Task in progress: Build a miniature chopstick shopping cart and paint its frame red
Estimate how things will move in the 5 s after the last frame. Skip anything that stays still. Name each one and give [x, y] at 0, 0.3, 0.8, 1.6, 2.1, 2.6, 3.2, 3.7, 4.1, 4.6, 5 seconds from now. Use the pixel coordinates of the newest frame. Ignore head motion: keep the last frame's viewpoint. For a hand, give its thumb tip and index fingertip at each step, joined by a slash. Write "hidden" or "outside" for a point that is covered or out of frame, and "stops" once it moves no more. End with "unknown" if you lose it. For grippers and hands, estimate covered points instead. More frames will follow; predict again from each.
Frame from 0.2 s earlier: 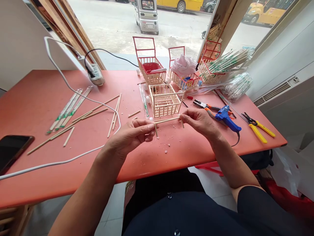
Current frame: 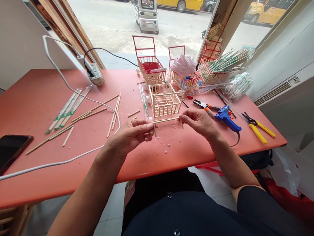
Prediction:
left hand: [156, 126]/[154, 128] [156, 125]/[152, 128] [155, 125]/[151, 128] [155, 125]/[152, 128] [159, 122]/[155, 123] [157, 123]/[154, 126] [149, 121]/[150, 124] [149, 120]/[148, 122] [154, 123]/[151, 126] [165, 129]/[161, 132] [159, 125]/[157, 128]
right hand: [176, 115]/[180, 123] [176, 116]/[180, 124] [177, 116]/[179, 123] [175, 116]/[181, 125] [176, 115]/[180, 122] [175, 115]/[180, 122] [173, 119]/[178, 126] [175, 117]/[177, 126] [176, 116]/[176, 118] [182, 114]/[178, 114] [177, 116]/[178, 119]

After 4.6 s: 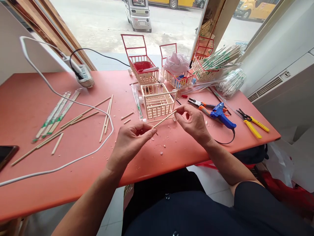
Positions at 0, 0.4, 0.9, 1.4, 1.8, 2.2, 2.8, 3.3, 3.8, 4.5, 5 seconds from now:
left hand: [159, 130]/[155, 133] [152, 126]/[150, 130] [152, 126]/[150, 129] [154, 126]/[150, 131] [150, 125]/[149, 130] [149, 125]/[150, 129] [147, 125]/[148, 129] [148, 122]/[149, 124] [150, 123]/[150, 127] [149, 123]/[150, 127] [146, 122]/[147, 122]
right hand: [176, 113]/[173, 113] [171, 116]/[173, 119] [171, 117]/[174, 120] [170, 116]/[175, 120] [170, 117]/[175, 122] [170, 117]/[175, 122] [170, 117]/[175, 122] [171, 116]/[176, 121] [169, 116]/[174, 122] [169, 116]/[173, 122] [174, 115]/[174, 118]

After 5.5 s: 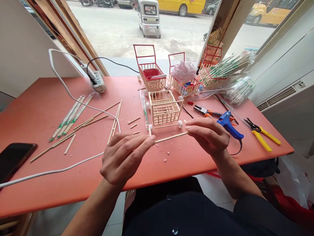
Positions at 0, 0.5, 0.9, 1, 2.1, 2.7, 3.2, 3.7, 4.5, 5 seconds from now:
U-shaped chopstick handle piece: [171, 137] [172, 116] [173, 93] [172, 93] [170, 94] [169, 93] [170, 93] [170, 94] stops
left hand: [146, 144]/[152, 143] [152, 118]/[159, 118] [157, 98]/[160, 99] [157, 97]/[159, 99] [152, 97]/[154, 102] [151, 96]/[154, 101] [152, 97]/[154, 101] [152, 99]/[154, 102] stops
right hand: [187, 132]/[183, 129] [189, 115]/[186, 115] [186, 91]/[184, 92] [186, 92]/[184, 92] [184, 94]/[182, 94] [184, 93]/[182, 95] [183, 94]/[181, 93] [181, 98]/[180, 100] stops

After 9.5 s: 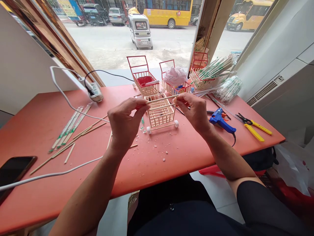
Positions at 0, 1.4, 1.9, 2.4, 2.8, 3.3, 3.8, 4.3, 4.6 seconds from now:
U-shaped chopstick handle piece: [162, 98] [163, 99] [162, 99] [164, 102] [165, 125] [164, 128] [164, 127] [164, 128] [162, 130]
left hand: [147, 106]/[149, 106] [147, 105]/[149, 107] [148, 104]/[148, 106] [147, 108]/[149, 112] [152, 133]/[154, 133] [155, 133]/[155, 134] [154, 132]/[154, 135] [150, 128]/[152, 129] [146, 127]/[146, 127]
right hand: [175, 101]/[175, 105] [176, 100]/[174, 104] [176, 99]/[175, 102] [177, 101]/[177, 105] [176, 125]/[179, 127] [174, 126]/[175, 129] [173, 126]/[174, 129] [173, 127]/[174, 131] [172, 129]/[174, 134]

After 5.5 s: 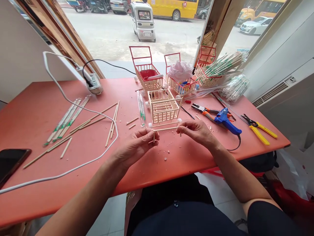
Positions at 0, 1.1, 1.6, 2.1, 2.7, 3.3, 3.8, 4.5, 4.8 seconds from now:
U-shaped chopstick handle piece: [165, 129] [168, 131] [169, 131] [169, 132] [168, 129] [168, 127] [169, 121] [149, 97] [149, 101]
left hand: [157, 134]/[154, 136] [155, 133]/[158, 134] [156, 135]/[159, 135] [155, 135]/[159, 135] [156, 134]/[156, 133] [157, 134]/[156, 133] [162, 133]/[158, 131] [139, 115]/[134, 112] [145, 117]/[140, 116]
right hand: [176, 128]/[176, 133] [177, 129]/[175, 135] [178, 127]/[177, 133] [178, 129]/[178, 133] [181, 127]/[180, 131] [178, 128]/[178, 130] [166, 149]/[159, 129] [201, 143]/[195, 134] [225, 125]/[228, 117]

